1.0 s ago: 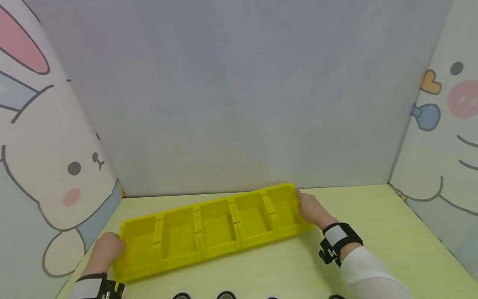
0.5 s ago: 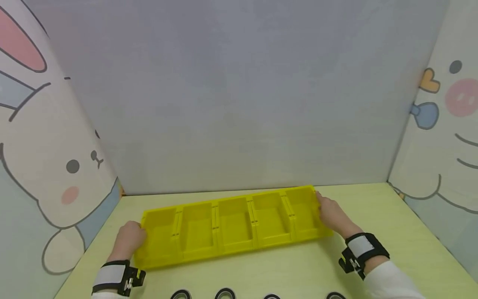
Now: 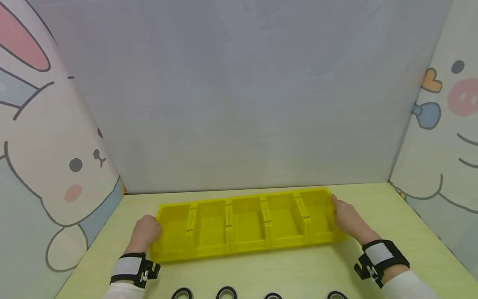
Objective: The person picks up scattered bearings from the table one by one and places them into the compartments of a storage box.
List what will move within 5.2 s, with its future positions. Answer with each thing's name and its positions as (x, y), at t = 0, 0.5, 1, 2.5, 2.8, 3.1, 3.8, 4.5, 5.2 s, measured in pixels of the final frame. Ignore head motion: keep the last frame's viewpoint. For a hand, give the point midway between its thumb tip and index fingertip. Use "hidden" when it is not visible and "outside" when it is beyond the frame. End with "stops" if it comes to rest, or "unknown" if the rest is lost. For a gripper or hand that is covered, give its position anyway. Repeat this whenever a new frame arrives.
yellow five-compartment storage box: (247, 224) (258, 223) stops
black and silver ring bearing: (337, 296) (337, 296) (337, 296) hidden (334, 296) (336, 288) (334, 211) (327, 217) (329, 219)
left hand: (162, 219) (173, 216) stops
right hand: (318, 197) (328, 198) (327, 196) (307, 285) (307, 284) (313, 276) (316, 207) (309, 215) (309, 206)

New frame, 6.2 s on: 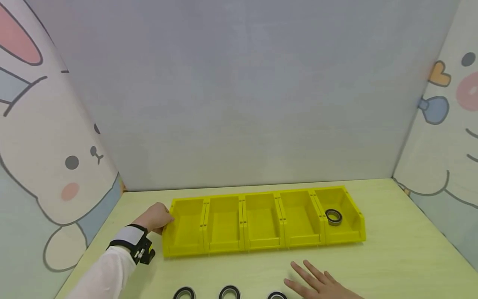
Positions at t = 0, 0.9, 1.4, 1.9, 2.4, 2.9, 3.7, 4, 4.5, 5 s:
black and silver ring bearing: hidden hidden hidden hidden (297, 267) (293, 216) (290, 217) (292, 217) (292, 217) (296, 218)

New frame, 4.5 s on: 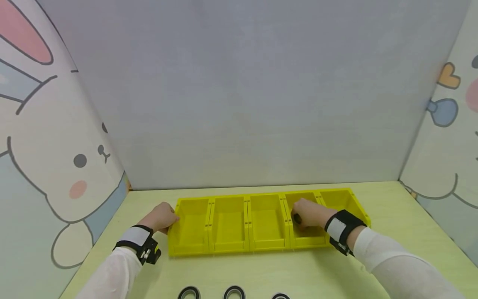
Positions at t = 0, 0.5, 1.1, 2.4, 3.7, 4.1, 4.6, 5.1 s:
black and silver ring bearing: (281, 297) (281, 297) (281, 297) hidden (267, 215) (265, 208) (261, 215) (259, 221)
right hand: (285, 215) (278, 187) (266, 250) (260, 298) (254, 213) (254, 206) (252, 212) (253, 216)

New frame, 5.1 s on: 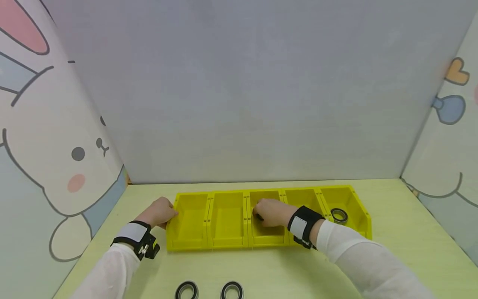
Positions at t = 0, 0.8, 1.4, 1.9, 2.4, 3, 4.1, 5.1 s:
black and silver ring bearing: (232, 291) (232, 291) (232, 291) (232, 291) (232, 291) (225, 290) (217, 227) (222, 222)
right hand: (253, 212) (245, 193) (214, 245) (219, 274) (220, 285) (218, 293) (214, 223) (221, 218)

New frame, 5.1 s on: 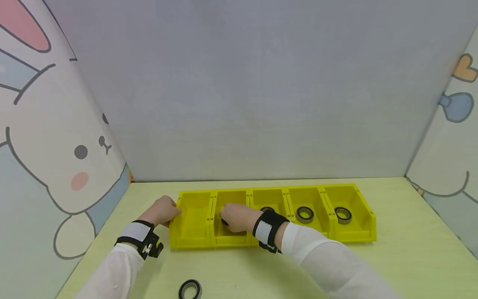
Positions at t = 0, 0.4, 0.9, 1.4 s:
right hand: (224, 217) (225, 216) (223, 216) (197, 225)

